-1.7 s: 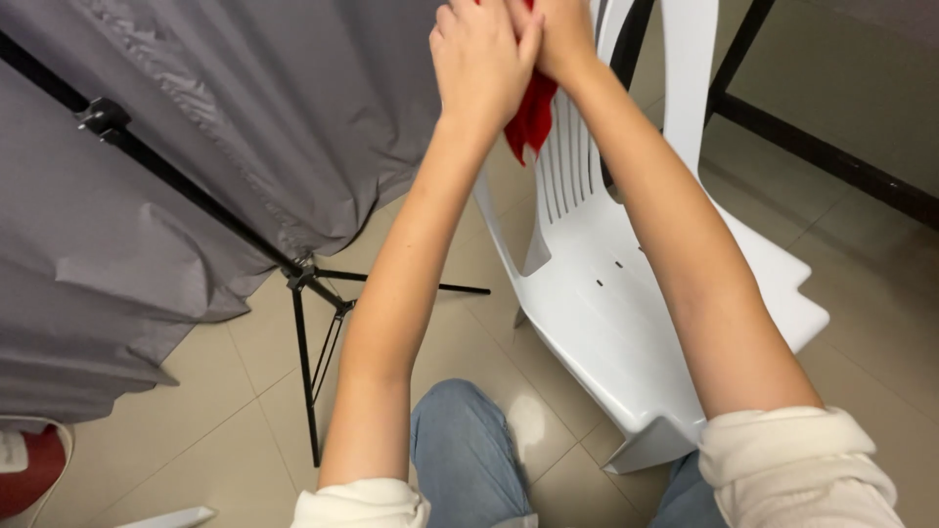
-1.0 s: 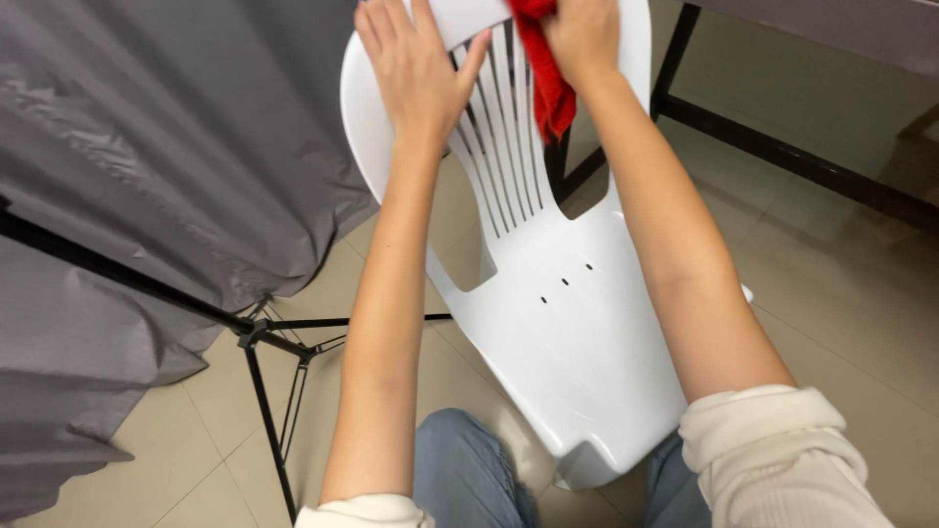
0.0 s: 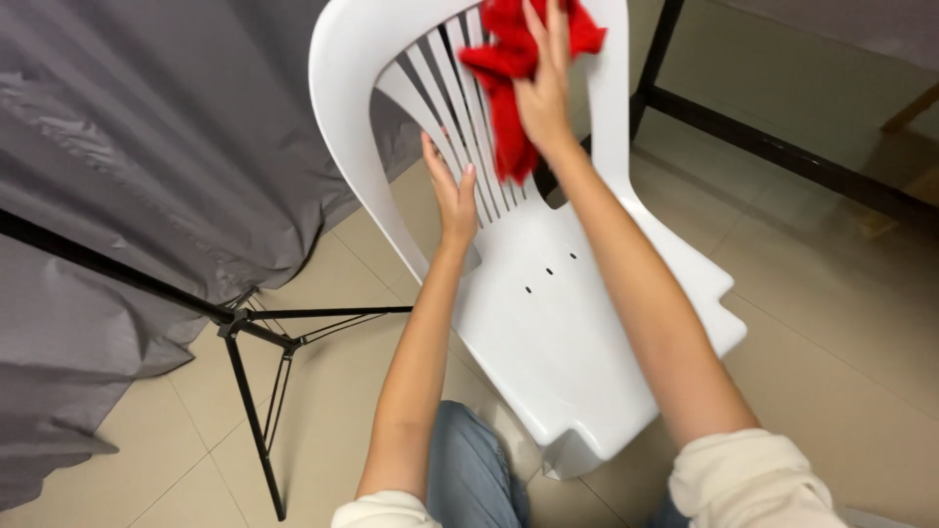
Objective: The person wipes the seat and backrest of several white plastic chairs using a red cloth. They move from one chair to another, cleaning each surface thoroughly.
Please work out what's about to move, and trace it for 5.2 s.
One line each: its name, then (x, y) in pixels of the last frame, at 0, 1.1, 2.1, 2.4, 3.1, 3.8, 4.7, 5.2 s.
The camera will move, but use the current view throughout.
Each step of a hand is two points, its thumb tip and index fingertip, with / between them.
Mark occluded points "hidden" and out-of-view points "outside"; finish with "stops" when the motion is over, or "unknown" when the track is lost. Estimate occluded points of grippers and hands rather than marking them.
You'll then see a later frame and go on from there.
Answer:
red cloth: (521, 66) (483, 139) (551, 236) (590, 158) (571, 295) (587, 337) (536, 357) (558, 428)
left hand: (471, 162)/(425, 131) (443, 172)/(449, 123) (544, 254)/(527, 209) (555, 287)/(559, 252) (535, 243)/(538, 238) (507, 337)/(496, 302) (504, 347)/(496, 329) (519, 400)/(513, 388)
right hand: (522, 74)/(531, 2) (492, 171)/(478, 141) (566, 260)/(549, 235) (607, 173)/(592, 162) (586, 340)/(559, 314) (581, 363)/(574, 331) (521, 385)/(511, 351) (556, 417)/(537, 367)

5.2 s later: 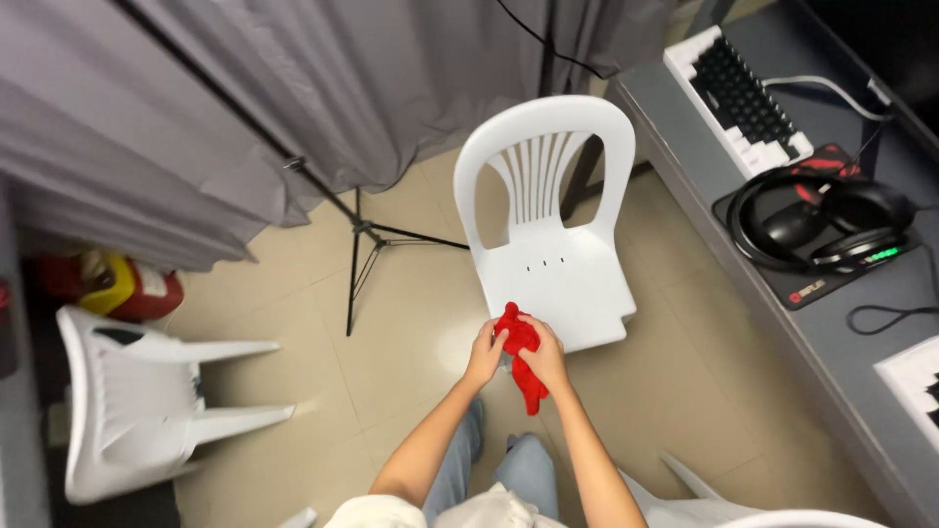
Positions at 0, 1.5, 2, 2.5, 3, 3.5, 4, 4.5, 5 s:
red cloth: (521, 349) (197, 475) (241, 446) (231, 353) (203, 360) (175, 408) (133, 399) (53, 418) (10, 455)
white plastic chair: (139, 403) (139, 403) (201, 432) (216, 434) (242, 453) (252, 490) (211, 512) (186, 509) (192, 508)
left hand: (506, 326)/(505, 317) (194, 463)/(160, 456) (237, 448)/(229, 429) (280, 372)/(252, 350) (179, 422)/(150, 410) (90, 467)/(106, 452) (11, 517)/(15, 479) outside outside
right hand: (521, 344)/(522, 315) (170, 450)/(176, 447) (217, 436)/(222, 406) (232, 356)/(204, 326) (221, 355)/(169, 347) (163, 427)/(104, 429) (140, 410)/(90, 407) (45, 419)/outside (13, 454)/outside

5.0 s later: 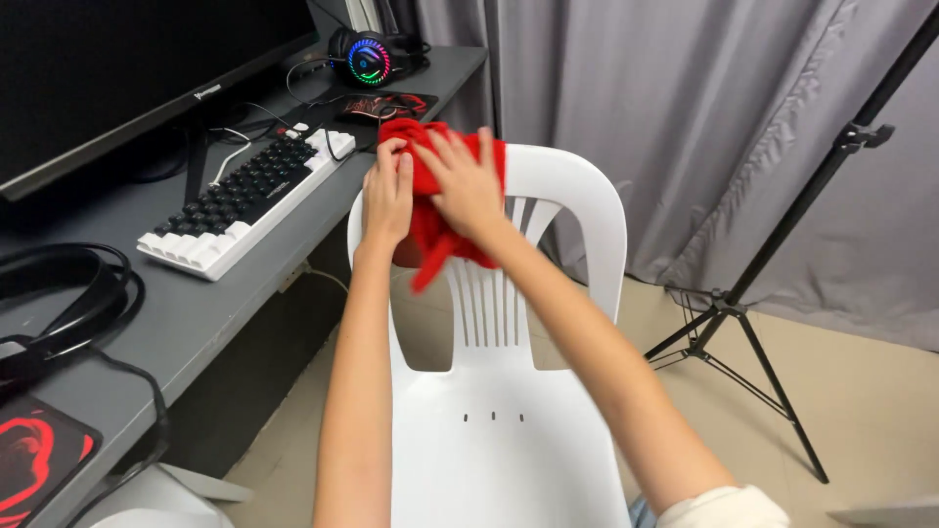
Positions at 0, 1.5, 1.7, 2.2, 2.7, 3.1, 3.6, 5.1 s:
red cloth: (437, 191) (398, 191) (403, 282) (381, 269) (440, 363) (495, 332) (507, 191) (499, 280)
white plastic chair: (493, 367) (499, 335) stops
left hand: (408, 157)/(401, 143) (319, 278)/(364, 252) (317, 307)/(364, 271) (334, 378)/(360, 339) (414, 361)/(400, 338) (465, 338)/(441, 318) (442, 281)/(457, 301) (405, 247)/(436, 230)
right hand: (435, 193)/(422, 142) (391, 232)/(375, 188) (398, 317)/(392, 284) (376, 306)/(367, 275) (451, 405)/(428, 377) (483, 381)/(473, 349) (475, 205)/(467, 177) (469, 310)/(460, 286)

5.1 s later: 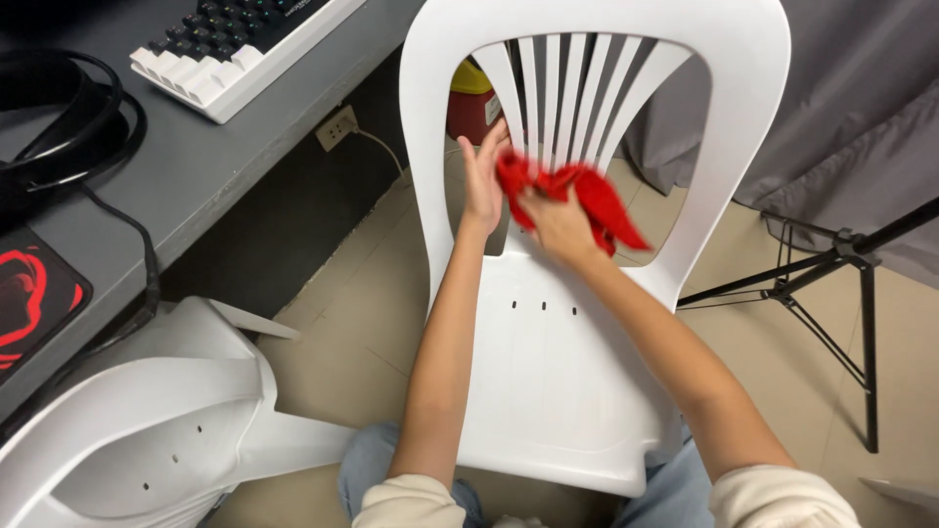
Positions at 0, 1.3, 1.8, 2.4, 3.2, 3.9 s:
red cloth: (572, 198) hidden (691, 255) (652, 272) (582, 268) (515, 266)
left hand: (459, 139)/(504, 118) (658, 51)/(722, 60) (645, 67)/(721, 55) (556, 257)/(564, 253) (465, 347)/(442, 314) (437, 336)/(437, 301)

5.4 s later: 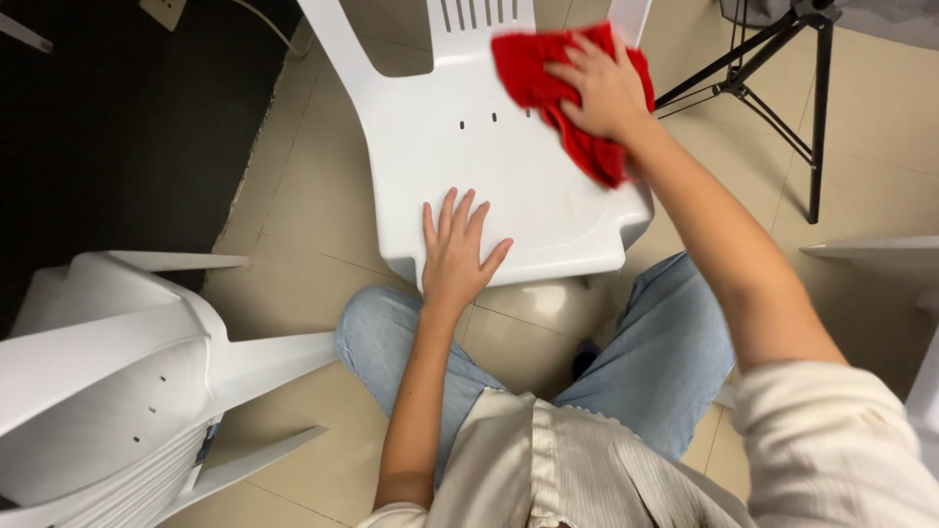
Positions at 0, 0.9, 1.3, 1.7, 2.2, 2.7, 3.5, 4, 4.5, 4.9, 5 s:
red cloth: (572, 95) (459, 205) (404, 181) (195, 306) outside (110, 500) (423, 310) (429, 35) (389, 322) outside (305, 121)
white plastic chair: (125, 411) (125, 411) (125, 411) (125, 411) (125, 411) (9, 436) (202, 367) (289, 368) (62, 456) outside outside
left hand: (510, 241)/(484, 208) (444, 212)/(425, 184) (411, 174)/(381, 146) (69, 333)/outside outside outside/(15, 512) (384, 482)/(391, 330) (500, 305)/(523, 243) outside outside outside
right hand: (561, 111)/(548, 71) (441, 227)/(420, 209) (404, 160)/(369, 137) (246, 253)/(205, 225) outside (44, 446)/(64, 431) (349, 285)/(388, 206) (332, 123)/outside (306, 387)/(284, 301) (110, 170)/outside (255, 271)/(202, 42)

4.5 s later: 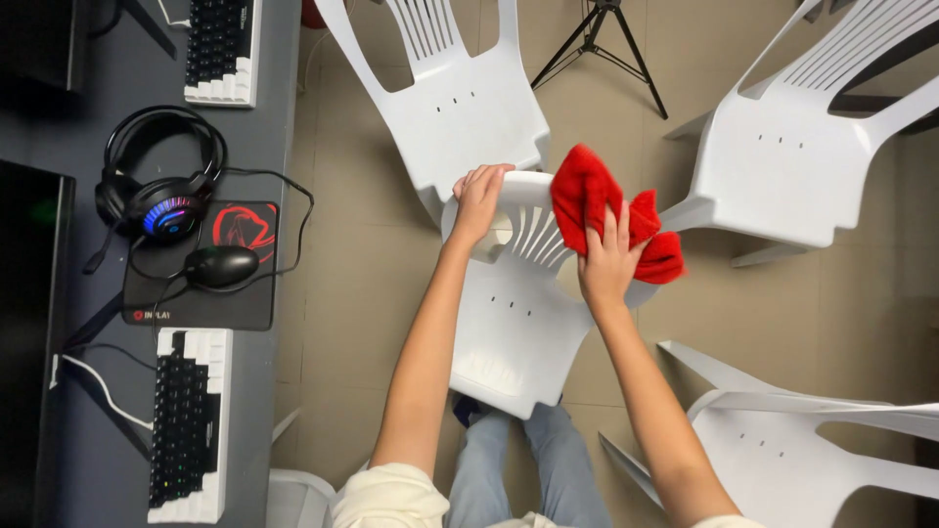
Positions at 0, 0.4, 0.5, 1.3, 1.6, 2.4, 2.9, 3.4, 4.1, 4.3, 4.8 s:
red cloth: (609, 213) (520, 159) (594, 178) (598, 192) (423, 155) (444, 215) (457, 224) (506, 231) (505, 234) (481, 247) (524, 268)
white plastic chair: (525, 279) (526, 283) (515, 279) (493, 313) stops
left hand: (499, 170)/(513, 168) (479, 160)/(494, 154) (465, 156)/(488, 149) (389, 171)/(430, 155) (368, 178)/(412, 150) (395, 197)/(429, 172) (403, 243)/(430, 224) (422, 290)/(425, 270) (415, 315)/(420, 277) (414, 319)/(418, 278) (494, 304)/(489, 274)
right hand: (582, 243)/(586, 215) (510, 206)/(514, 169) (567, 216)/(583, 170) (557, 198)/(582, 168) (418, 175)/(420, 152) (432, 239)/(428, 207) (439, 244)/(450, 208) (489, 261)/(490, 241) (485, 260)/(483, 240) (452, 272)/(452, 249) (517, 296)/(508, 273)

